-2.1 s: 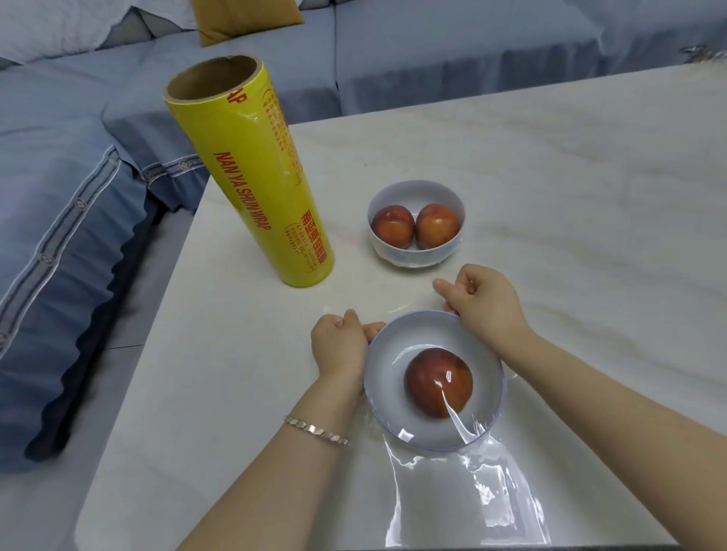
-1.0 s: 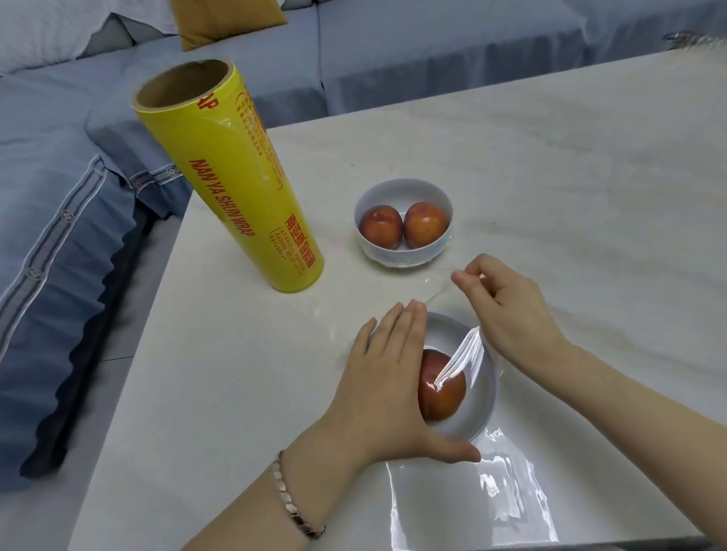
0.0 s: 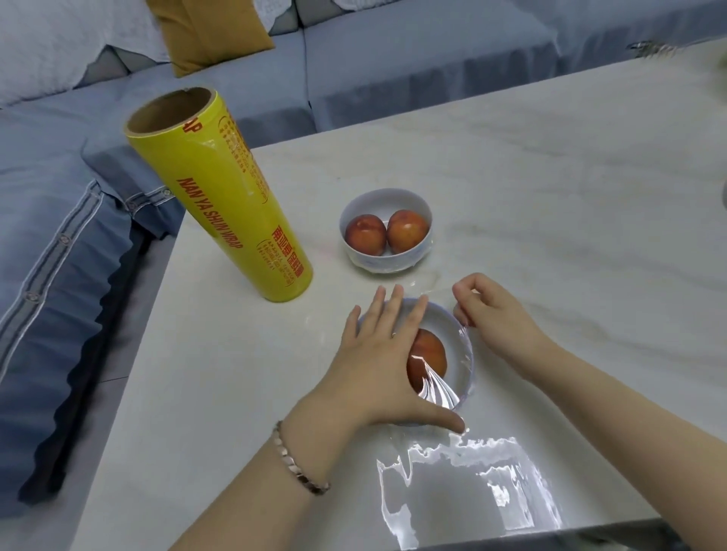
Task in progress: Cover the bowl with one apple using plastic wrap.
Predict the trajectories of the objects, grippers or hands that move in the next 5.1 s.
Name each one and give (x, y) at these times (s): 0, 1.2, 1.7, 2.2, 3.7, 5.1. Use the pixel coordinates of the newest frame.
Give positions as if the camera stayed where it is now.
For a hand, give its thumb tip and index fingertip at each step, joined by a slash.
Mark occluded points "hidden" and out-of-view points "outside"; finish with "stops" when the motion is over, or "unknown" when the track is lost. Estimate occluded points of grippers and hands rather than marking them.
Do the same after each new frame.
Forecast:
pale blue bowl with one apple: (408, 362) (400, 345) (400, 344) (401, 335) (389, 335) (383, 331)
clear plastic wrap sheet: (416, 362) (409, 347) (411, 345) (413, 339) (404, 337) (394, 335)
left hand: (462, 418)/(422, 286) (446, 408)/(409, 279) (438, 404)/(420, 283) (459, 364)/(396, 277) (450, 360)/(379, 274) (426, 383)/(395, 279)
right hand: (450, 282)/(454, 302) (445, 311)/(444, 335) (479, 277)/(474, 293) (483, 281)/(471, 304) (492, 281)/(482, 311) (462, 314)/(481, 329)

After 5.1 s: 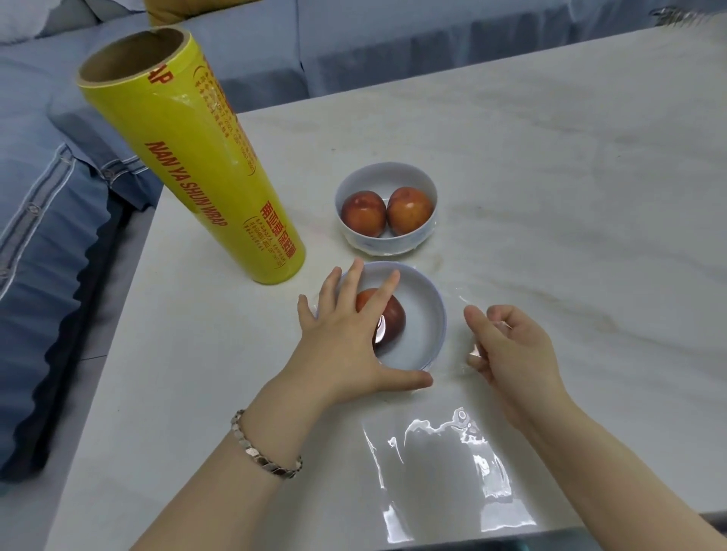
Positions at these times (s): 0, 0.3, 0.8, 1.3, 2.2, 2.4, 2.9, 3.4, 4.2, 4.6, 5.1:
pale blue bowl with one apple: (383, 322) (382, 326) (399, 357) (416, 405) (432, 417) (436, 416) (437, 415) (437, 423) (432, 417) (419, 405) (421, 398)
clear plastic wrap sheet: (395, 326) (396, 328) (408, 349) (422, 392) (438, 392) (441, 392) (443, 396) (444, 410) (441, 411) (423, 401) (424, 392)
left hand: (429, 379)/(397, 265) (404, 302)/(370, 247) (356, 275)/(358, 284) (412, 322)/(409, 341) (431, 364)/(431, 343) (433, 363)/(432, 341) (435, 363)/(437, 340) (430, 388)/(430, 301) (410, 382)/(434, 343) (389, 343)/(405, 340) (375, 332)/(389, 334)
right hand: (468, 305)/(489, 322) (458, 299)/(467, 309) (444, 323)/(440, 329) (432, 367)/(438, 347) (432, 243)/(446, 266) (432, 240)/(445, 269) (425, 269)/(416, 282) (413, 314)/(420, 310) (466, 321)/(458, 319) (461, 385)/(434, 370) (449, 312)/(453, 328)

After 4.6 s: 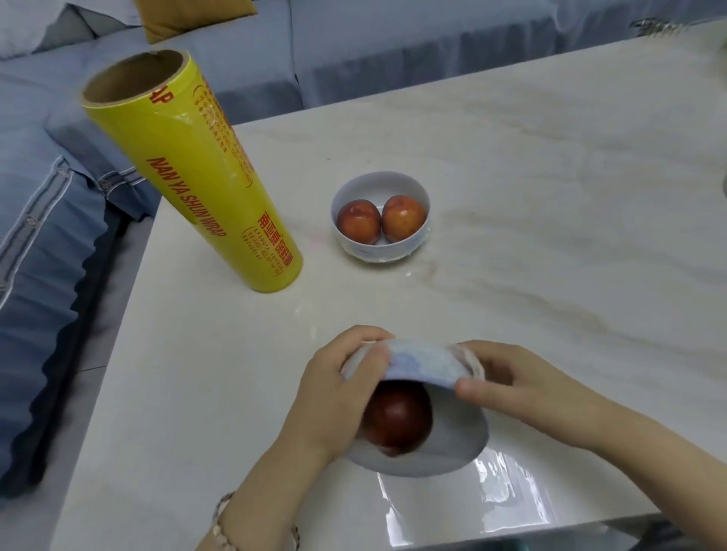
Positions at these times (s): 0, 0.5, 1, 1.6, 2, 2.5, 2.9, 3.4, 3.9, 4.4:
clear plastic wrap sheet: (418, 402) (420, 394) (413, 406) (416, 401) (422, 399) (416, 396) (416, 399) (411, 412) (413, 413) (404, 408)
left hand: (384, 347)/(400, 344) (371, 336)/(384, 339) (404, 341)/(422, 345) (395, 323)/(417, 331) (404, 328)/(424, 331) (397, 328)/(427, 332) (397, 337)/(429, 301) (397, 346)/(431, 346) (396, 345)/(431, 347) (380, 334)/(414, 333)
right hand: (453, 386)/(429, 373) (442, 316)/(446, 331) (400, 325)/(424, 346) (413, 293)/(434, 332) (428, 302)/(435, 335) (448, 282)/(424, 301) (415, 316)/(417, 315) (400, 337)/(396, 354) (443, 345)/(429, 336) (413, 343)/(404, 346)

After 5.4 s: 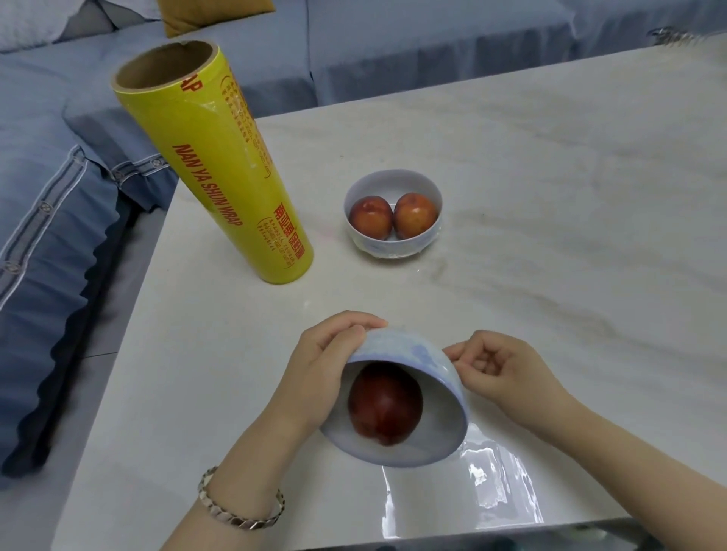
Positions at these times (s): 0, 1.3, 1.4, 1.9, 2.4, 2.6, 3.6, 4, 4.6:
pale blue bowl with one apple: (395, 396) (424, 406) (422, 406) (428, 411) (431, 412) (430, 410) (426, 408) (417, 389) (414, 402)
clear plastic wrap sheet: (399, 396) (425, 405) (425, 405) (431, 408) (435, 408) (432, 406) (427, 407) (417, 385) (416, 399)
left hand: (361, 329)/(389, 329) (385, 313)/(410, 333) (381, 315)/(403, 339) (391, 323)/(410, 340) (400, 330)/(418, 344) (397, 329)/(414, 348) (392, 320)/(425, 338) (359, 326)/(373, 360) (382, 314)/(399, 333)
right hand: (449, 371)/(460, 373) (450, 344)/(430, 337) (449, 336)/(432, 333) (464, 333)/(472, 355) (435, 328)/(465, 347) (421, 306)/(441, 327) (422, 321)/(394, 327) (464, 344)/(440, 343) (446, 338)/(448, 339)

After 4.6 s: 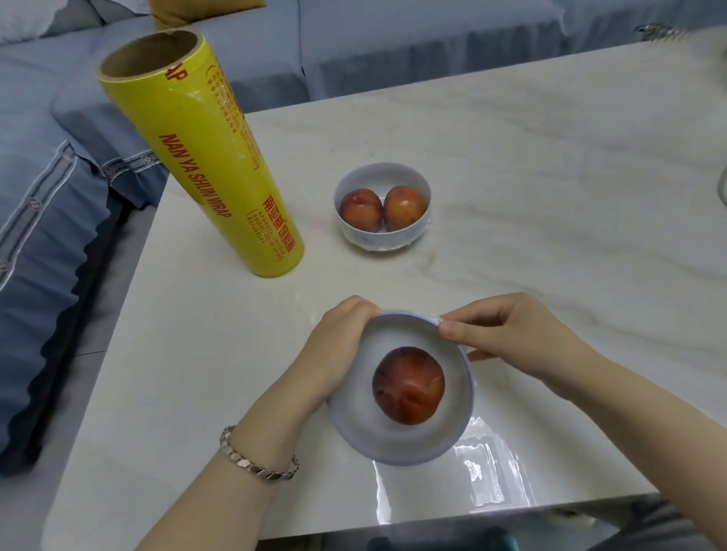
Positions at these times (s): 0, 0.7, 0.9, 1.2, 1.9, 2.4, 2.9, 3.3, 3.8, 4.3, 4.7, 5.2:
pale blue bowl with one apple: (401, 387) (402, 394) (407, 397) (411, 397) (411, 398) (411, 401) (414, 405) (411, 408) (404, 403) (433, 385) (424, 387) (423, 388)
clear plastic wrap sheet: (403, 385) (408, 385) (411, 389) (416, 390) (413, 396) (415, 401) (415, 404) (411, 408) (405, 402) (433, 385) (425, 386) (425, 384)
left hand: (371, 303)/(387, 322) (368, 315)/(384, 327) (377, 317)/(392, 329) (391, 316)/(398, 330) (396, 313)/(433, 313) (405, 318)/(428, 315) (395, 334)/(397, 296) (390, 336)/(381, 288) (378, 316)/(392, 312) (401, 294)/(398, 322) (402, 305)/(420, 318) (399, 310)/(430, 308)
right hand: (432, 324)/(433, 326) (433, 293)/(440, 311) (418, 298)/(444, 315) (431, 309)/(445, 328) (402, 312)/(427, 332) (415, 319)/(405, 360) (450, 333)/(416, 330) (481, 276)/(412, 304) (424, 291)/(394, 337) (466, 311)/(457, 335) (443, 300)/(445, 320) (432, 296)/(454, 314)

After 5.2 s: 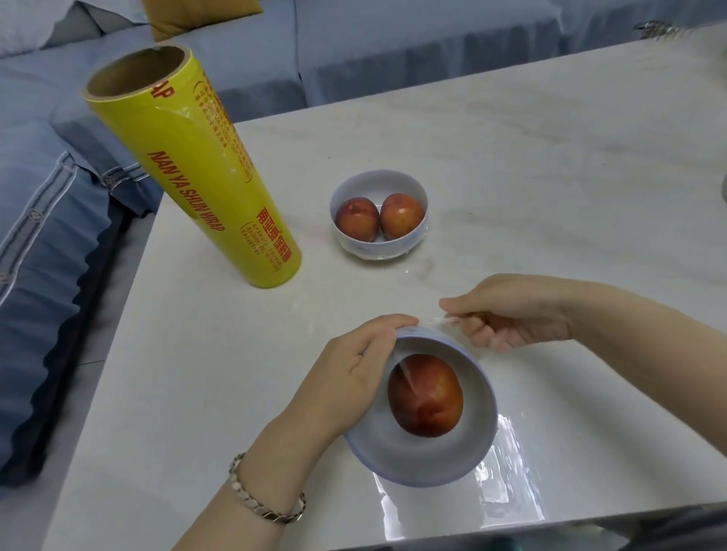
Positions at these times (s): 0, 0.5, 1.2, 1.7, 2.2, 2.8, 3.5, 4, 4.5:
left hand: (394, 326)/(427, 322) (399, 324)/(441, 324) (381, 341)/(422, 331) (383, 339)/(421, 332) (367, 329)/(394, 325) (377, 307)/(404, 313) (395, 315)/(424, 316) (400, 318)/(429, 322) (395, 320)/(423, 305)
right hand: (429, 308)/(452, 327) (442, 311)/(435, 316) (401, 325)/(409, 336) (420, 346)/(405, 335) (455, 331)/(443, 357) (428, 323)/(426, 342) (431, 285)/(431, 304) (434, 303)/(427, 313) (407, 309)/(415, 307)

